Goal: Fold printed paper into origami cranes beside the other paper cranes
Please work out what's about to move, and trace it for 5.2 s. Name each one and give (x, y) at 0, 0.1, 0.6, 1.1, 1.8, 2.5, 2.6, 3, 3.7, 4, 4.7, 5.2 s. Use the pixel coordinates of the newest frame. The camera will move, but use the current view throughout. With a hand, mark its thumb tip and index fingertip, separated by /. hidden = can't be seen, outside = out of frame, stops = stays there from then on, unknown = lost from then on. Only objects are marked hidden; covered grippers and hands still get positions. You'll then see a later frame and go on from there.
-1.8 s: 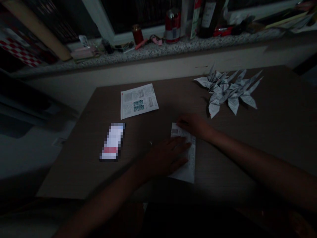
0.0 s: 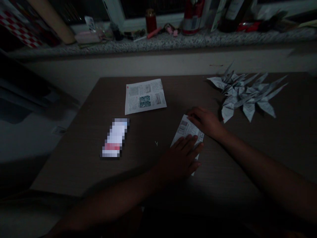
folded printed paper sheet: (185, 142) (185, 142) (185, 142) (185, 143) (182, 141) (182, 139) (182, 140) (182, 139) (182, 139) (182, 140) (182, 139) (185, 133)
left hand: (200, 165)/(203, 146) (199, 164)/(203, 146) (198, 161)/(203, 146) (197, 161)/(201, 142) (206, 159)/(209, 143) (206, 158)/(209, 141) (206, 159)/(208, 141) (206, 158)/(208, 142) (207, 162)/(207, 141) (203, 170)/(202, 145) (189, 175)/(192, 154) (186, 156)/(190, 148)
right hand: (189, 118)/(187, 118) (189, 117)/(187, 118) (189, 117)/(185, 117) (190, 118)/(184, 117) (198, 124)/(193, 118) (198, 122)/(192, 119) (199, 121)/(193, 119) (196, 123)/(192, 119) (195, 124)/(192, 118) (196, 124)/(192, 119) (199, 121)/(192, 118) (190, 146)/(183, 131)

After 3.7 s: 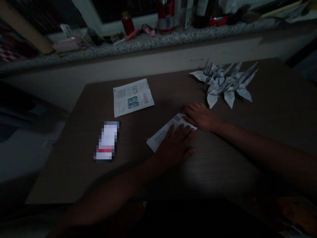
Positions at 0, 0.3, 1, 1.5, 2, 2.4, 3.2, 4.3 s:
folded printed paper sheet: (172, 134) (172, 135) (172, 133) (174, 127) (174, 127) (174, 128) (173, 128) (171, 129)
left hand: (196, 152)/(195, 132) (193, 160)/(191, 137) (181, 166)/(183, 146) (177, 149)/(181, 141) (177, 138)/(174, 123) (175, 138)/(174, 122) (173, 136)/(173, 122) (159, 132)/(159, 119)
right hand: (183, 118)/(180, 113) (184, 118)/(180, 113) (186, 115)/(180, 113) (180, 139)/(173, 126) (178, 138)/(173, 122) (180, 135)/(176, 118) (181, 135)/(178, 118) (181, 135)/(184, 111)

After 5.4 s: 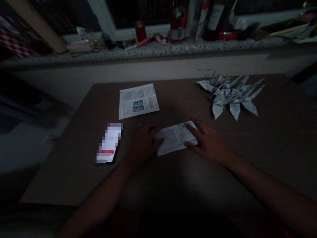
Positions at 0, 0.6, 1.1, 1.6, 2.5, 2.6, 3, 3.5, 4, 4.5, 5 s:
folded printed paper sheet: (176, 138) (177, 139) (180, 138) (180, 138) (182, 135) (181, 135) (180, 135) (181, 152) (179, 143) (182, 154) (183, 145)
left hand: (162, 139)/(161, 129) (159, 135)/(158, 126) (159, 133)/(159, 127) (159, 132)/(159, 126) (159, 132)/(158, 125) (158, 131)/(158, 124) (158, 131)/(158, 125) (173, 139)/(174, 137) (173, 134)/(170, 138) (180, 130)/(181, 132) (173, 123)/(174, 126)
right hand: (186, 144)/(186, 125) (190, 138)/(188, 120) (195, 130)/(195, 120) (198, 126)/(200, 126) (203, 122)/(204, 125) (202, 123)/(203, 125) (201, 123)/(201, 126) (193, 131)/(193, 133) (199, 126)/(195, 129) (195, 129)/(193, 134) (194, 131)/(192, 133)

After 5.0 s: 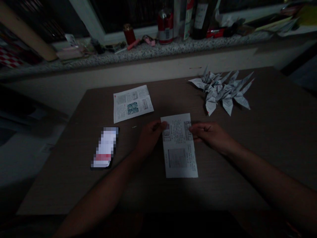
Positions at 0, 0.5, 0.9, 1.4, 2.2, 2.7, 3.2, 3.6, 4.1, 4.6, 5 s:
folded printed paper sheet: (179, 144) (179, 145) (181, 146) (180, 145) (173, 136) (175, 137) (173, 135) (171, 134) (164, 131) (174, 135) (174, 135)
left hand: (167, 123)/(169, 126) (168, 124)/(169, 126) (170, 125)/(170, 129) (169, 124)/(169, 128) (160, 118)/(160, 122) (160, 119)/(161, 121) (157, 117)/(158, 121) (156, 115)/(157, 119) (149, 112)/(148, 117) (158, 118)/(159, 120) (157, 117)/(158, 120)
right hand: (188, 130)/(187, 132) (187, 130)/(183, 133) (187, 128)/(185, 131) (186, 129)/(185, 134) (181, 146)/(178, 146) (181, 142)/(178, 142) (182, 138)/(182, 143) (182, 139)/(182, 145) (181, 145)/(182, 149) (182, 137)/(181, 141) (183, 137)/(182, 141)

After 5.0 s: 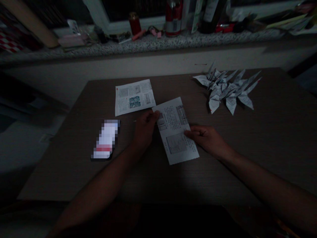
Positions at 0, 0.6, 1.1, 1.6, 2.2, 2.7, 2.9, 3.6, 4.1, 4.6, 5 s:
folded printed paper sheet: (175, 130) (182, 148) (182, 150) (172, 143) (174, 135) stops
left hand: (159, 112)/(160, 115) (176, 128)/(180, 120) (180, 136)/(180, 139) (173, 129)/(172, 131) (175, 132)/(178, 123) (174, 141)/(179, 126) (172, 137)/(178, 126) (173, 138)/(172, 121) stops
right hand: (184, 133)/(183, 137) (183, 141)/(194, 147) (182, 140)/(182, 146) (185, 141)/(190, 149) (189, 134)/(189, 138) (188, 140)/(179, 131) (189, 138)/(180, 133) (173, 111)/(172, 111) stops

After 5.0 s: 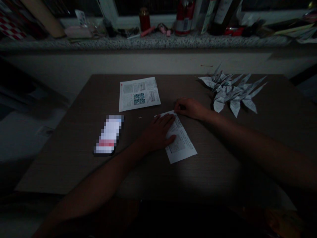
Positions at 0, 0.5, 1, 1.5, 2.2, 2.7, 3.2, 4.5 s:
left hand: (175, 136)/(176, 118) (175, 136)/(175, 118) (175, 136)/(176, 118) (175, 136)/(178, 119) (175, 136)/(178, 119) (175, 136)/(178, 119) (174, 136)/(177, 119) (174, 135)/(178, 124)
right hand: (176, 111)/(176, 111) (181, 123)/(182, 122) (185, 132)/(186, 130) (184, 129)/(185, 128) (191, 146)/(192, 144) (197, 157)/(198, 155) (191, 150)/(181, 139) (193, 147)/(184, 139)

